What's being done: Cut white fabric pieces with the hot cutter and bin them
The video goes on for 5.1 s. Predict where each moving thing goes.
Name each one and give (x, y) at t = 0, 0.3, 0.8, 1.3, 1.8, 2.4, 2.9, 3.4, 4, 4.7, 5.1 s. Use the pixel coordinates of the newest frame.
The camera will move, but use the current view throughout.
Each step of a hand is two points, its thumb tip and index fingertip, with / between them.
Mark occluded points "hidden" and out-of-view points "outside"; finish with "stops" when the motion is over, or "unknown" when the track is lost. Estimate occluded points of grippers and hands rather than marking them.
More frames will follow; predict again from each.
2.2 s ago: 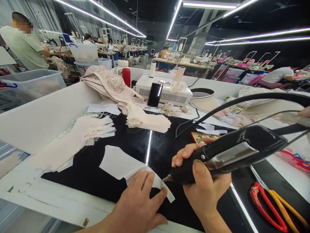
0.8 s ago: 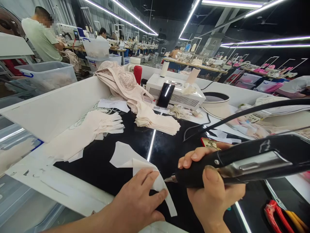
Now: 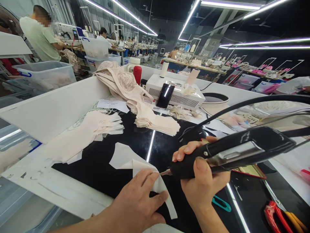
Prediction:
black handheld hot cutter: (230, 154) (228, 153) (234, 157) (260, 165) outside (297, 206) (302, 206) (280, 192) (277, 192) (280, 194) (279, 195)
white fabric piece: (140, 167) (141, 167) (141, 167) (151, 180) (150, 183) (147, 184) (146, 181) (145, 180) (146, 178) stops
left hand: (166, 222)/(166, 192) (166, 223)/(165, 192) (166, 225)/(166, 192) (134, 172)/(149, 178) (144, 192)/(144, 197) (166, 211)/(168, 215) (166, 204)/(167, 202) (166, 204)/(166, 202) (165, 199)/(167, 190) (161, 203)/(166, 189) (158, 204)/(165, 187)
right hand: (193, 152)/(208, 140) (193, 151)/(206, 139) (195, 154)/(208, 143) (214, 163)/(225, 147) (253, 199)/(258, 173) (236, 197)/(246, 174) (236, 198)/(246, 172) (224, 187)/(237, 166) (221, 184)/(236, 165) (223, 188)/(234, 167) (223, 188)/(234, 166)

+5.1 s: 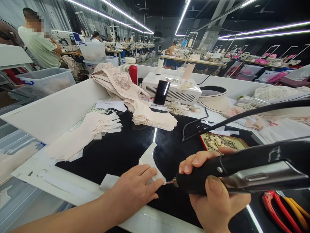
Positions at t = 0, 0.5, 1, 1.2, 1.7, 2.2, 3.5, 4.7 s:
black handheld hot cutter: (254, 172) (253, 171) (250, 170) (249, 170) (245, 164) (224, 146) (221, 149) (224, 153)
white fabric piece: (143, 171) (143, 171) (143, 172) (143, 172) (144, 171) (144, 171) (145, 182) (146, 188)
left hand: (157, 196)/(163, 179) (157, 196)/(162, 179) (156, 198)/(161, 179) (156, 198)/(164, 180) (157, 199)/(162, 180) (160, 199)/(164, 180) (161, 213)/(166, 186) (144, 178)/(151, 174)
right hand: (206, 170)/(219, 151) (207, 171)/(220, 152) (205, 170)/(219, 152) (205, 170)/(218, 150) (206, 164)/(219, 147) (190, 148)/(204, 135) (185, 153)/(197, 138) (186, 154)/(200, 140)

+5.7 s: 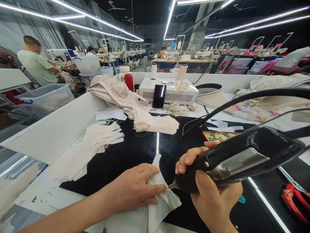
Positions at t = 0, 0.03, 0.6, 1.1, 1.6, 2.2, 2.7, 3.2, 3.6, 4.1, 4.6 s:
black handheld hot cutter: (235, 161) (237, 160) (228, 150) (215, 145) (218, 144) (217, 145) (210, 142) (204, 136) (203, 135) (202, 135) (199, 135)
left hand: (158, 202)/(164, 188) (158, 202)/(164, 188) (162, 204)/(165, 189) (162, 204)/(166, 189) (159, 185)/(158, 180) (153, 175)/(157, 177) (150, 179)/(154, 177) (151, 181)/(155, 178) stops
right hand: (194, 167)/(205, 148) (194, 167)/(205, 148) (188, 157)/(200, 141) (180, 149)/(193, 136) (180, 150)/(192, 136) (179, 149)/(193, 135) (176, 145)/(189, 131) (171, 141)/(183, 129) (170, 140)/(182, 128) (168, 140)/(182, 128) (167, 140)/(178, 128)

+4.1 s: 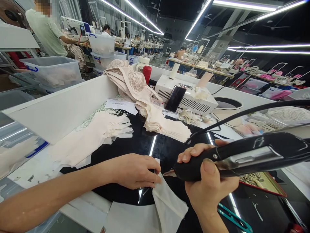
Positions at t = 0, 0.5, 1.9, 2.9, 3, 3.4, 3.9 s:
black handheld hot cutter: (241, 158) (238, 158) (255, 151) (295, 189) stops
white fabric piece: (164, 210) (164, 210) (175, 228) (155, 183) (164, 182) (192, 115) (170, 121)
left hand: (154, 187)/(160, 185) (155, 187)/(160, 184) (169, 195)/(167, 192) (144, 147)/(138, 141) (147, 138)/(141, 134) (162, 100)/(161, 102) (146, 118)/(149, 120)
right hand: (199, 154)/(217, 144) (198, 153)/(213, 143) (235, 172)/(250, 154) (146, 158)/(144, 160) (151, 154)/(149, 156) (191, 119)/(183, 117) (171, 127)/(168, 127)

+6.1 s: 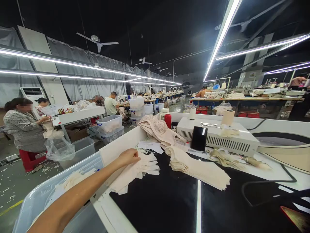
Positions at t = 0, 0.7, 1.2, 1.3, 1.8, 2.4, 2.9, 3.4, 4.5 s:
black handheld hot cutter: outside outside outside outside outside outside outside outside (266, 191)
white fabric piece: (132, 168) (131, 165) outside outside outside outside outside outside outside
left hand: (140, 158)/(138, 154) (141, 152)/(139, 151) (181, 215)/(180, 216) (190, 219)/(185, 224) (194, 220)/(185, 227) (200, 223)/outside outside outside outside

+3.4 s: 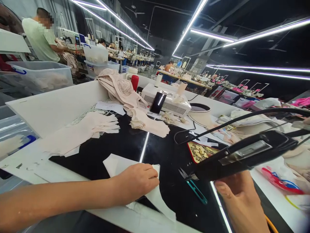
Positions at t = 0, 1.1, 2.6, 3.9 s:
black handheld hot cutter: (245, 155) (198, 132) (194, 135) (194, 136)
white fabric piece: (141, 181) (136, 177) (135, 175) (134, 174)
left hand: (148, 180)/(152, 187) (154, 182)/(153, 190) (153, 181)/(154, 189) (153, 180)/(154, 186)

